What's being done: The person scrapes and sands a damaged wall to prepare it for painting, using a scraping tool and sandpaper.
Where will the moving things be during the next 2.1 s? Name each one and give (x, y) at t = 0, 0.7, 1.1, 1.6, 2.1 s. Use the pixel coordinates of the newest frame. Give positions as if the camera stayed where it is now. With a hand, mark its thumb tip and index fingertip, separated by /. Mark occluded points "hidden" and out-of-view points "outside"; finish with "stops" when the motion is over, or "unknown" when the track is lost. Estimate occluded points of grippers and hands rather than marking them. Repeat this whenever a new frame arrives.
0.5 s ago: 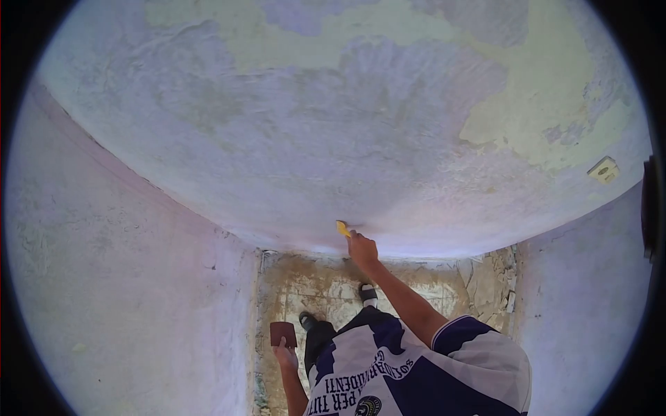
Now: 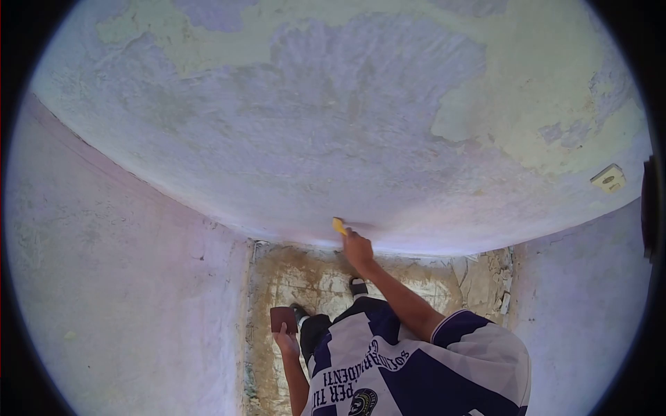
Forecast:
yellow scraper: (339, 226) (355, 229) (403, 231) (392, 228) (378, 226)
reddish-brown sandpaper sheet: (283, 319) (300, 322) (320, 344) (342, 384) (381, 388)
left hand: (284, 325)/(278, 319) (300, 326)/(296, 322) (320, 347)/(314, 342) (345, 387)/(337, 384) (383, 390)/(377, 388)
right hand: (344, 238)/(349, 235) (355, 239)/(360, 236) (403, 241)/(407, 234) (392, 238)/(396, 231) (381, 237)/(385, 231)

